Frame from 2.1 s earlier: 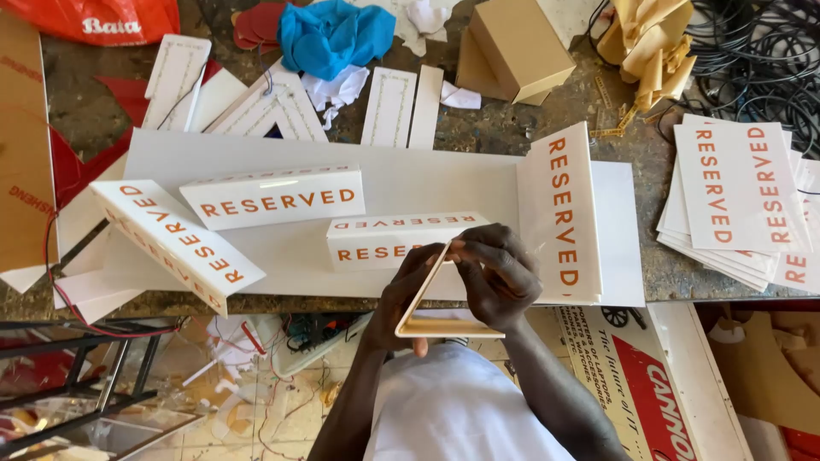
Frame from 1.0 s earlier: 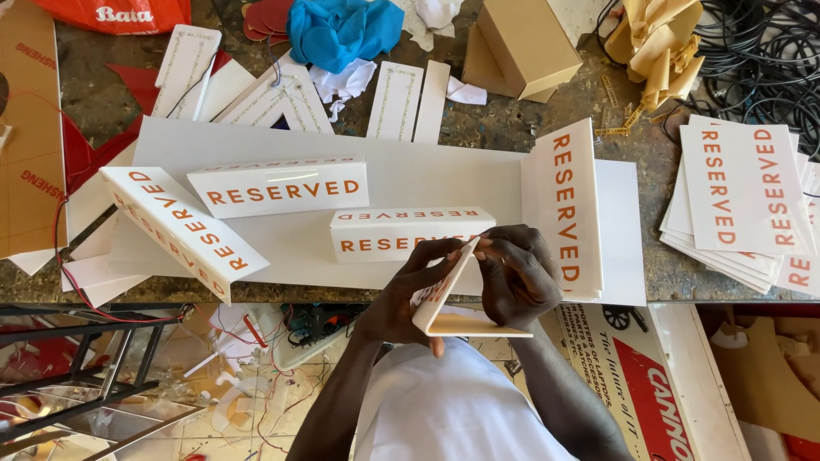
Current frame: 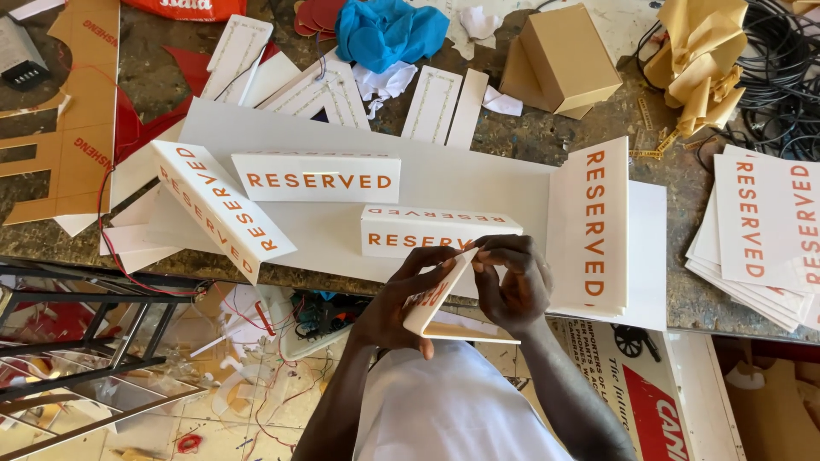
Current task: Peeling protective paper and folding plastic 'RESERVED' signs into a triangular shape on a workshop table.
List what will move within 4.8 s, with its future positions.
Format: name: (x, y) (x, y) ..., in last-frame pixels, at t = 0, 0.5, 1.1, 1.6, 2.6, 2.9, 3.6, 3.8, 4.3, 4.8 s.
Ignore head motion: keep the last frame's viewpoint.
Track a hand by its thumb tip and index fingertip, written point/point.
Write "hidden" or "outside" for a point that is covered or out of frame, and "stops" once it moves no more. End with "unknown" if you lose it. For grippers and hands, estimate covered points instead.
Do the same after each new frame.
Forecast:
folded white RESERVED sign: (443, 300) (460, 297) (420, 297) (413, 289) (415, 251) (388, 247) (339, 215) (324, 225) (280, 203) (421, 245)
large brown protective paper sheet: (461, 333) (449, 328) (433, 322) (417, 289) (454, 266) (465, 297) (466, 303) (476, 312) (601, 296) (505, 253)
small brown protective paper scrap: hidden hidden hidden hidden (444, 226) (418, 216) (351, 182) (336, 191) (269, 157) (419, 190)
left hand: (431, 367)/(452, 262) (453, 359)/(474, 258) (406, 357)/(428, 252) (378, 338)/(433, 243) (322, 283)/(367, 219) (304, 279)/(352, 217) (284, 260)/(337, 208) (294, 232)/(354, 177) (287, 215)/(349, 162) (357, 218)/(421, 179)
right hand: (484, 254)/(482, 259) (504, 249)/(499, 253) (433, 279)/(450, 252) (442, 295)/(439, 298) (507, 253)/(502, 252) (530, 246)/(528, 248) (521, 279)/(525, 278) (531, 283)/(534, 283) (700, 253)/(697, 245) (520, 196)/(529, 183)

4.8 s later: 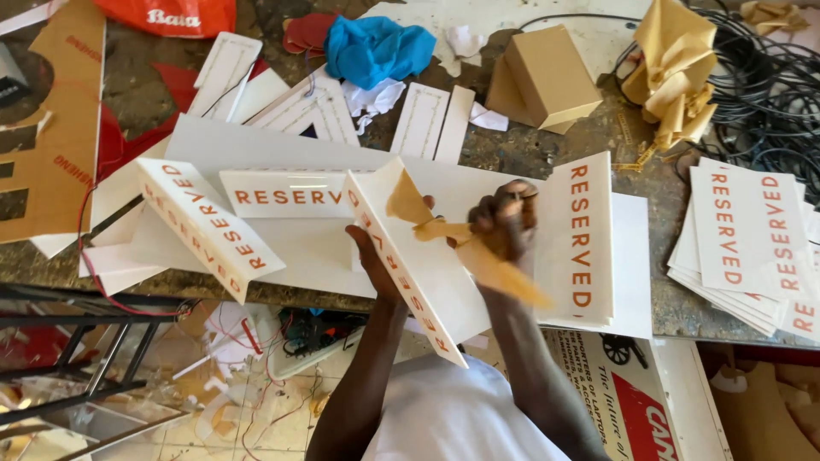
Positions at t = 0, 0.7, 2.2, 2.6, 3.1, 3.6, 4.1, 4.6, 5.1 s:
folded white RESERVED sign: (410, 256) (425, 245) (455, 289) (428, 294) (421, 301) (396, 300) (374, 308) (321, 268) (307, 262)
large brown protective paper sheet: (493, 262) (568, 288) (662, 50) stops
small brown protective paper scrap: (407, 201) (440, 193) (475, 227) (455, 233) (438, 247) (411, 245) (402, 260) (407, 293) (409, 281)
left hand: (346, 230)/(410, 191) (374, 204)/(432, 171) (434, 267)/(454, 233) (430, 275)/(462, 242) (402, 298)/(419, 235) (382, 298)/(398, 237) (358, 301)/(392, 255) (287, 248)/(357, 220) (242, 232)/(318, 187)
right hand: (508, 207)/(515, 194) (577, 247)/(577, 229) (492, 219)/(488, 213) (469, 226)/(462, 228) (468, 228)/(455, 229) (439, 240)/(427, 247) (409, 262)/(407, 263) (420, 277)/(419, 286) (420, 277)/(409, 266)

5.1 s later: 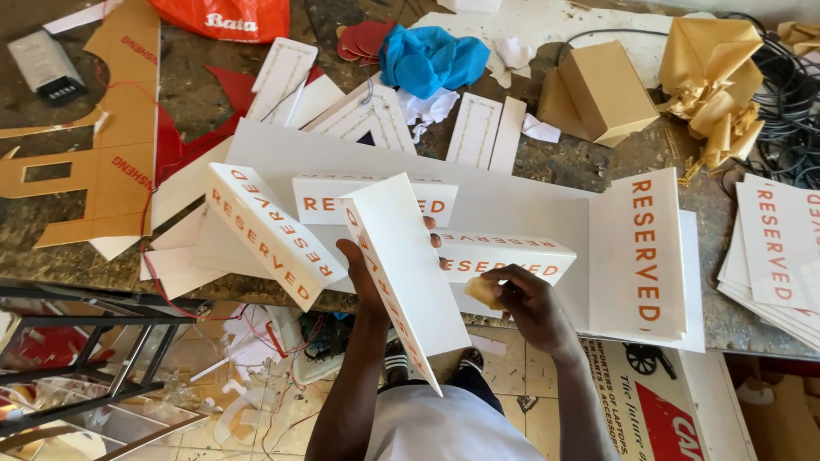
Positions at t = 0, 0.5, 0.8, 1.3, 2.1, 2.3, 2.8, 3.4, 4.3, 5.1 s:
folded white RESERVED sign: (404, 275) (513, 260) (530, 256) (531, 221) (604, 198) (606, 205) (555, 224) (571, 231) hidden hidden
folded white RESERVED sign: (500, 257) (500, 257) (500, 257) (500, 257) (486, 260) (470, 256) (432, 229) (481, 285) (533, 235) (479, 255)
left hand: (338, 244)/(409, 199) (466, 228)/(490, 201) (481, 243)/(466, 219) (545, 267)/(469, 233) (429, 239)/(427, 251) (399, 235)/(409, 255) (399, 258)/(414, 262) (403, 244)/(395, 236) (535, 182)/(514, 154) (438, 249)/(414, 225)
right hand: (496, 289)/(484, 278) (669, 270)/(681, 223) (574, 350)/(583, 296) (564, 293)/(577, 249) (633, 275)/(613, 267) (639, 289)/(616, 277) (563, 276)/(588, 260) (669, 347)/(654, 285) (589, 301)/(614, 277) (554, 271)/(576, 242)

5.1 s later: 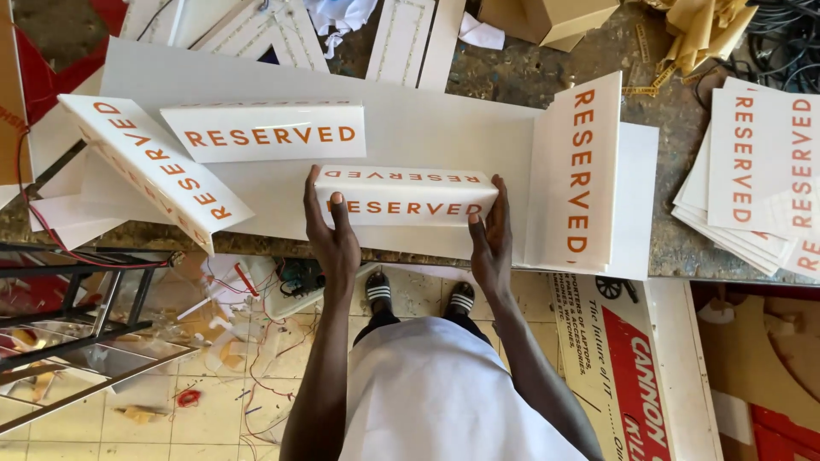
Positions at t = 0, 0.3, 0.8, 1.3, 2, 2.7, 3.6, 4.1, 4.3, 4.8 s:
folded white RESERVED sign: (405, 196) (408, 196) (406, 199) (402, 202) (512, 190) (606, 184) (601, 192) (607, 196) (599, 190) (599, 191)
left hand: (334, 193)/(311, 167) (331, 207)/(315, 180) (331, 205)/(315, 174) (339, 206)/(313, 183) (451, 140)/(432, 113) (635, 101)/(632, 45) (645, 118)/(635, 93) (638, 115)/(629, 97) (633, 116)/(623, 101) (631, 95)/(605, 111)
right hand: (473, 212)/(502, 177) (470, 210)/(494, 179) (486, 210)/(499, 186) (496, 244)/(517, 214) (577, 284)/(603, 261) (609, 280)/(628, 266) (603, 283)/(616, 273) (579, 297)/(645, 301) (554, 272)/(618, 287) (534, 279)/(595, 286)

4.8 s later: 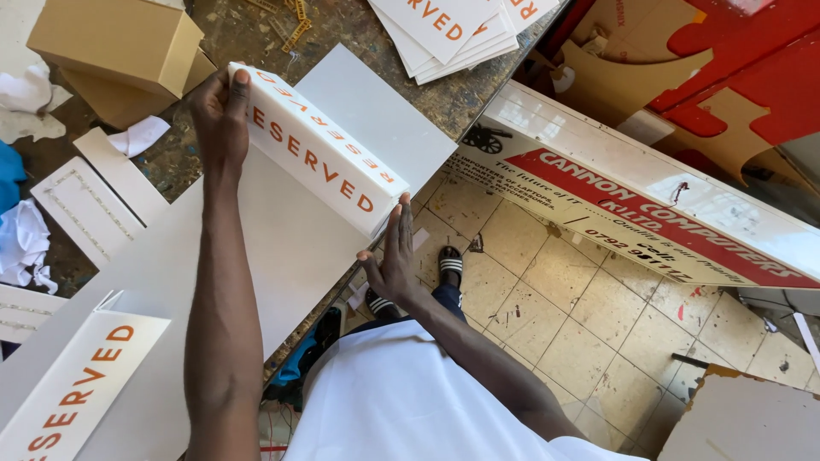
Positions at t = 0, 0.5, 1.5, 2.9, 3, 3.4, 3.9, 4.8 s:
folded white RESERVED sign: (74, 388) (74, 388) (74, 388) (74, 406) (78, 397) (165, 331) (185, 312) (134, 273)
folded white RESERVED sign: outside outside outside outside outside outside outside (137, 423)
left hand: (241, 70)/(251, 95) (251, 79)/(261, 85) (227, 70)/(259, 98) (147, 426)/(133, 419) (146, 431)/(131, 427) (147, 439)/outside (182, 401)/(120, 405) outside
right hand: (362, 254)/(399, 209) (359, 242)/(400, 210) (368, 244)/(417, 198) (129, 351)/(125, 329) (124, 347)/(119, 329) (186, 294)/(179, 284) (232, 286)/(238, 230) (198, 392)/(173, 395)

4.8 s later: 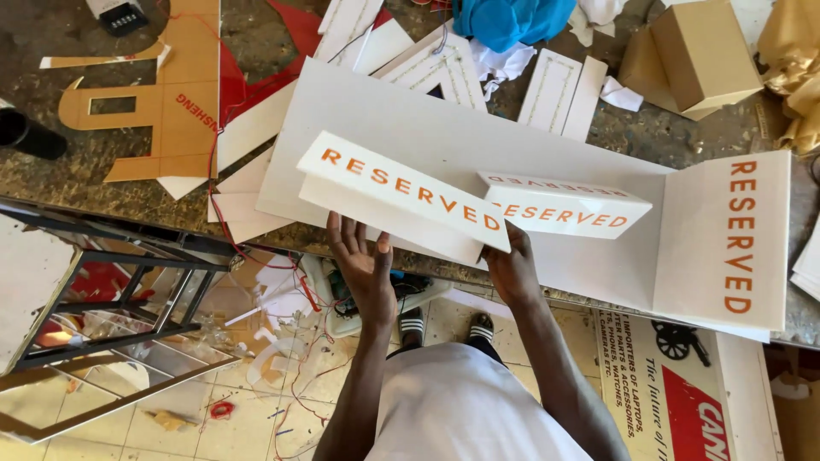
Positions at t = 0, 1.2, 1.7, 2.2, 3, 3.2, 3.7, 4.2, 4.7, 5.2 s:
folded white RESERVED sign: (405, 199) (557, 209) (589, 209) (776, 228) (756, 232) (755, 232) (750, 230) (755, 232) (752, 230) (761, 232)
left hand: (383, 239)/(325, 212) (498, 223)/(477, 165) (499, 210)/(512, 171) (741, 143)/(780, 120) (815, 165)/(806, 153) (815, 165)/(804, 152) (793, 158)/(792, 151) (795, 160)/(789, 152) (802, 162)/(772, 160) (806, 160)/(778, 160)
right hand: (483, 238)/(473, 221) (633, 231)/(649, 209) (632, 241)/(675, 220) (755, 320)/(802, 331) (777, 326)/(778, 324) (774, 324)/(794, 319) (782, 338)/(791, 326) (789, 327)/(799, 313) (770, 324)/(793, 301) (777, 327)/(791, 300)

